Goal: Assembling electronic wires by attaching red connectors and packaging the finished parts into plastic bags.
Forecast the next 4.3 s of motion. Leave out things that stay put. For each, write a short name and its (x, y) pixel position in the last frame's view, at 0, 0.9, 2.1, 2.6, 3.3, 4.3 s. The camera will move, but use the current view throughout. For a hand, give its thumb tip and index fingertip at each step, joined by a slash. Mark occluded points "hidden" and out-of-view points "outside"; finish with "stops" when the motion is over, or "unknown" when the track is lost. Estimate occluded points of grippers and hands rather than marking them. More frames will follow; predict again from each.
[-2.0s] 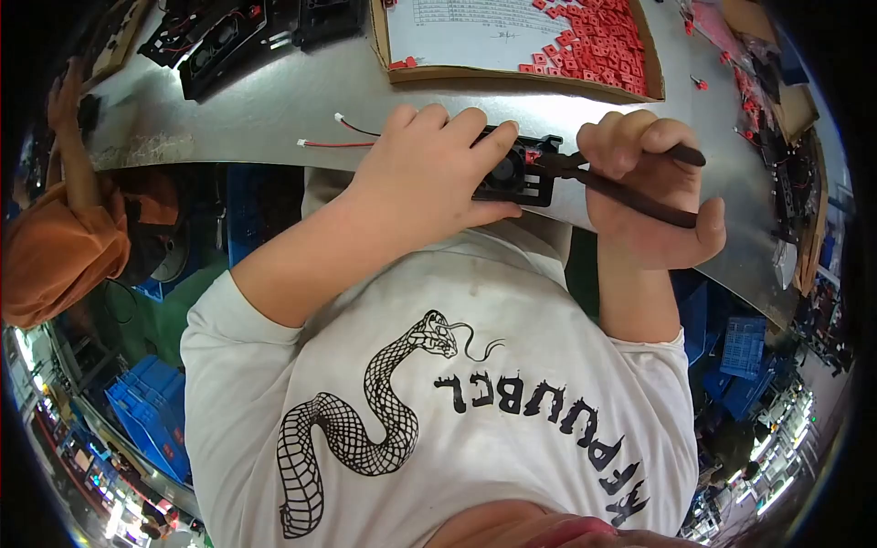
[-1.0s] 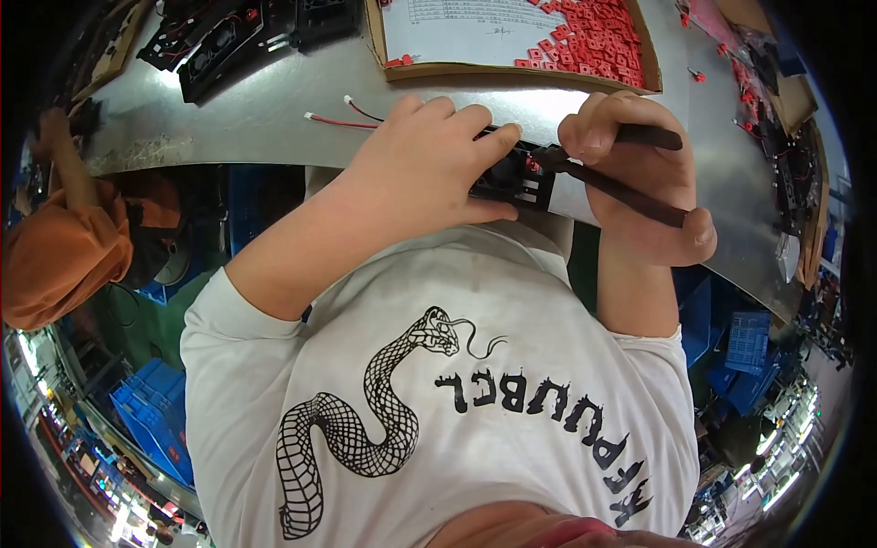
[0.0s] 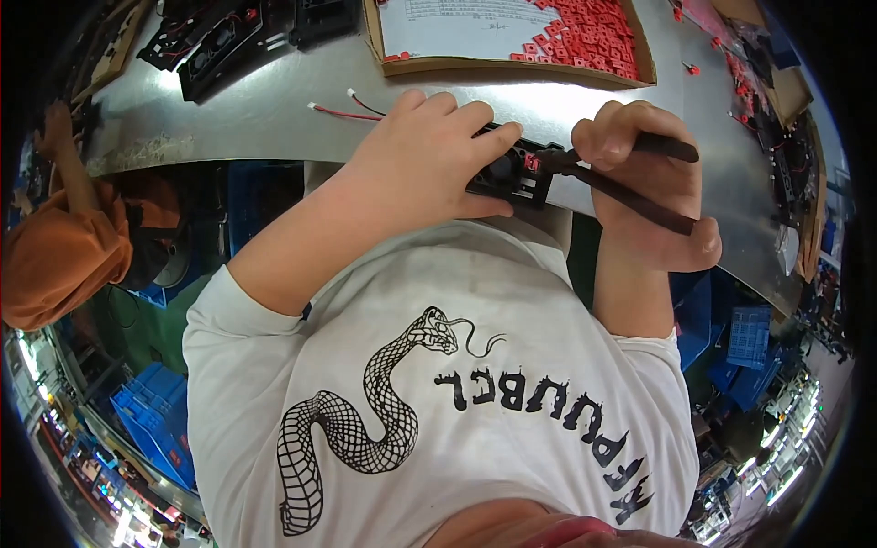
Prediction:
dark-handled cutting pliers: (614, 173) (604, 185) (617, 158) (620, 174) (617, 171) (616, 191)
right hand: (718, 264)/(626, 105) (670, 266)/(553, 173) (729, 217)/(682, 104) (721, 227)/(691, 173) (722, 231)/(695, 138) (715, 281)/(702, 171)

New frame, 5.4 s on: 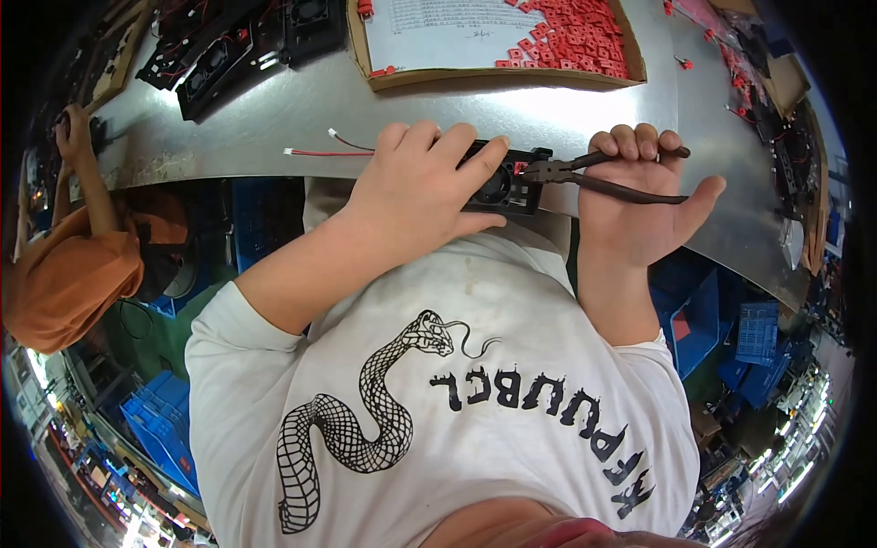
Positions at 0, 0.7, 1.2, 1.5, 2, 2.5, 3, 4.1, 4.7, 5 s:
dark-handled cutting pliers: (603, 173) (581, 152) stops
black dual-fan assembly with wires: hidden hidden (773, 104) (765, 100) (528, 208) (443, 191) (357, 223) (423, 145) (435, 159) (432, 150)
small red connector: hidden hidden hidden hidden (366, 12) (366, 12) (363, 16) (514, 130) (495, 142) (489, 130)
left hand: (485, 221)/(500, 149) (298, 0)/outside (343, 106)/(341, 41) (484, 131)/(526, 83) (532, 221)/(617, 236) (461, 242)/(469, 110) (395, 265)/(325, 146) (454, 190)/(432, 99) (465, 208)/(448, 105) (466, 203)/(445, 96)
right hand: (727, 199)/(677, 150) (697, 96)/(719, 84) (778, 107)/(784, 114) (804, 109)/(800, 105) (492, 112)/(488, 124) (513, 13)/(469, 1) (394, 39)/(390, 30) (519, 119)/(521, 119) (507, 162)/(508, 136) (507, 147)/(529, 129)

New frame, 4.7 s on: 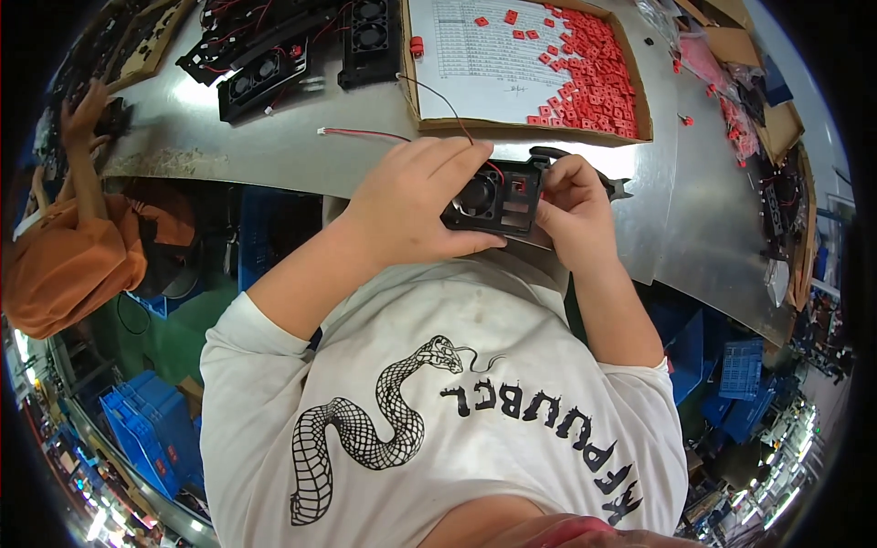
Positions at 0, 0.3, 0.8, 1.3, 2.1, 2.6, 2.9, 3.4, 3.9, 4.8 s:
dark-handled cutting pliers: (592, 185) (592, 185) (592, 185) (592, 185) (592, 185) (592, 185) (592, 185) hidden hidden (645, 223)
black dual-fan assembly with wires: (469, 195) (467, 186) (464, 183) (457, 188) (468, 190) (464, 195) (461, 191) (465, 190) (465, 187) (487, 197)
small red connector: (519, 185) (518, 174) (504, 174) (498, 180) (503, 184) (506, 187) hidden hidden hidden (532, 192)
flat red square clip: hidden hidden hidden hidden hidden (547, 112) (520, 180) (511, 180) (510, 174) (532, 192)
left hand: (488, 241)/(487, 148) (490, 236)/(485, 141) (474, 227)/(478, 141) (469, 226)/(478, 150) (486, 231)/(484, 161) (486, 232)/(478, 163) (485, 226)/(477, 159) (490, 228)/(481, 161) (491, 225)/(482, 160) (503, 237)/(508, 173)
right hand: (525, 204)/(529, 180) (529, 190)/(549, 176) (510, 191)/(513, 172) (531, 196)/(548, 178) (522, 176)/(526, 158) (550, 112)/(553, 105) (530, 187)/(529, 176) (526, 188)/(526, 184) (520, 192)/(516, 181) (738, 278)/(657, 208)

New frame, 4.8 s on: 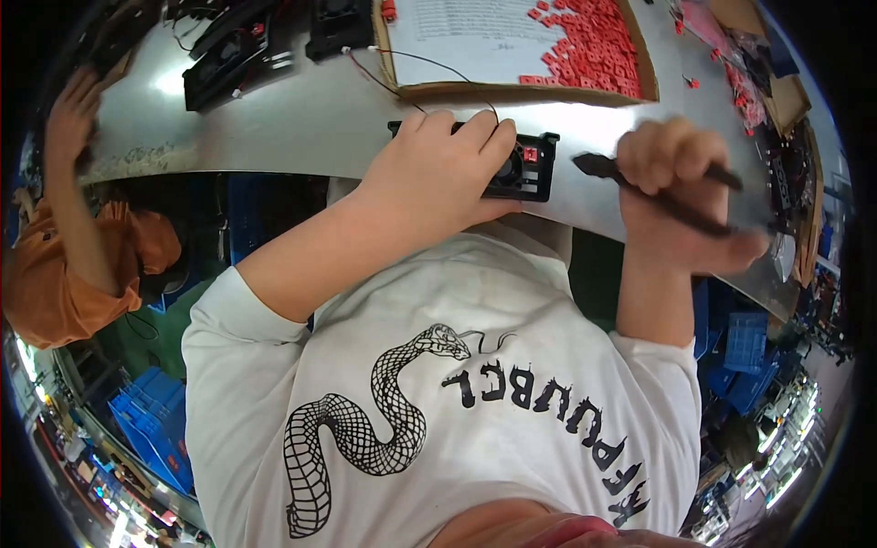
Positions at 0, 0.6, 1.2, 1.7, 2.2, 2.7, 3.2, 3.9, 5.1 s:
dark-handled cutting pliers: (658, 189) (655, 167) (646, 149) (615, 139) (611, 163) (581, 136) (601, 162) (597, 164) (628, 172)
black dual-fan assembly with wires: (480, 162) (479, 164) (463, 156) (461, 155) (474, 162) (477, 170) (477, 164) (478, 164) (488, 167)
small red connector: (530, 155) (530, 154) (511, 148) (513, 145) (524, 151) (526, 155) (528, 160) (530, 160) (537, 168)
flat red square clip: (530, 155) (530, 154) (511, 148) (513, 145) (524, 151) (526, 155) (528, 160) (530, 160) (537, 168)
left hand: (500, 205)/(502, 134) (505, 203)/(504, 136) (487, 200)/(482, 131) (487, 197)/(484, 127) (494, 206)/(495, 129) (491, 205)/(513, 145) (501, 204)/(500, 137) (498, 205)/(505, 135) (495, 207)/(514, 145)
right hand: (763, 257)/(673, 172) (785, 236)/(646, 166) (734, 227)/(616, 149) (728, 201)/(577, 101) (732, 230)/(642, 110) (698, 133)/(515, 138) (716, 267)/(607, 99) (696, 271)/(588, 99) (750, 228)/(651, 99)

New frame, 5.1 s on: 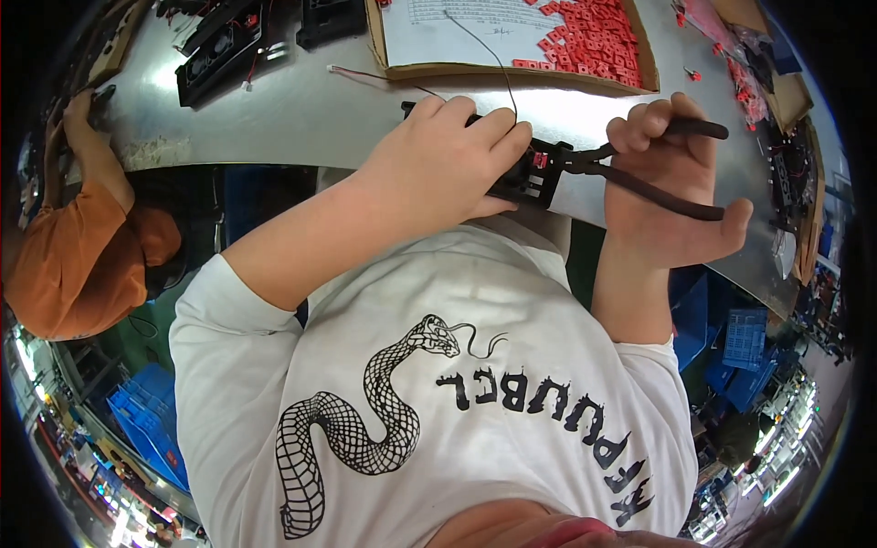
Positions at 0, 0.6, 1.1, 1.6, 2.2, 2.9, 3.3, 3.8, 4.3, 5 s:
dark-handled cutting pliers: (633, 164) (608, 214) (616, 203) (663, 187) (602, 152) stops
black dual-fan assembly with wires: hidden hidden hidden hidden hidden (752, 50) (749, 47) (733, 129) (689, 108) (507, 188)
black dual-fan assembly with wires: hidden hidden hidden hidden hidden hidden hidden (714, 94) (713, 103) (711, 121)
right hand: (755, 223)/(657, 91) (664, 334)/(644, 205) (690, 322)/(672, 195) (739, 296)/(726, 173) (693, 95)/(710, 81) (745, 70)/(747, 51) (756, 65)/(759, 58) (747, 128)/(751, 115) (720, 140)/(715, 101) (528, 150)/(500, 101)

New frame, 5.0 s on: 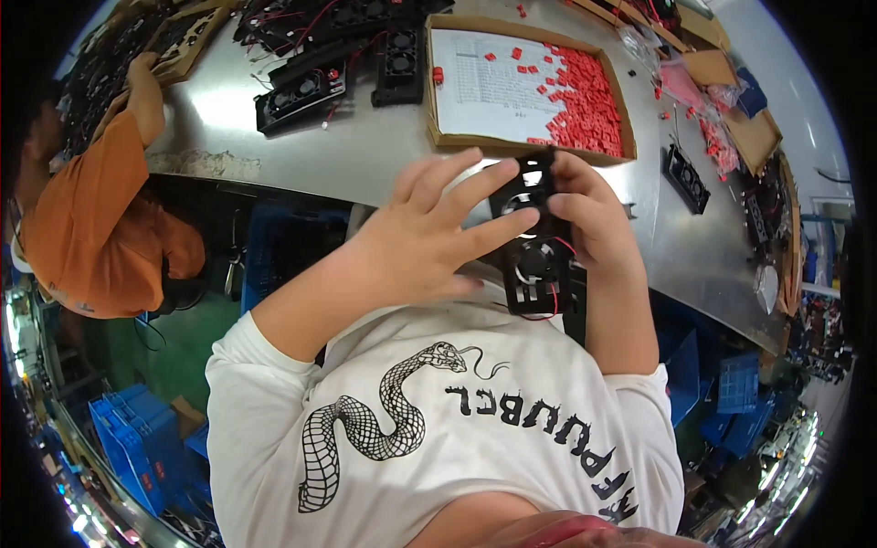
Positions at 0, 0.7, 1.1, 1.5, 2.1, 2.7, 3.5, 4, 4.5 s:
black dual-fan assembly with wires: (530, 236) (483, 234) (496, 294) (473, 226) (439, 171) stops
small red connector: (437, 75) (437, 75) (437, 75) (446, 75) (443, 63) (475, 128) (517, 239) (520, 242) (517, 247)
left hand: (479, 276)/(530, 213) (484, 267)/(486, 184) (486, 308)/(533, 230) (453, 259)/(478, 195) (437, 196)/(432, 132) (381, 198)/(379, 184) (396, 199)/(396, 181) (383, 200)/(379, 187) (381, 207)/(377, 190)
right hand: (551, 202)/(531, 167) (569, 245)/(557, 225) (489, 217)/(475, 219) (470, 84)/(445, 67) (460, 77)/(444, 63) (512, 105)/(513, 91) (517, 242)/(521, 227) (519, 246)/(521, 232) (517, 254)/(522, 239)

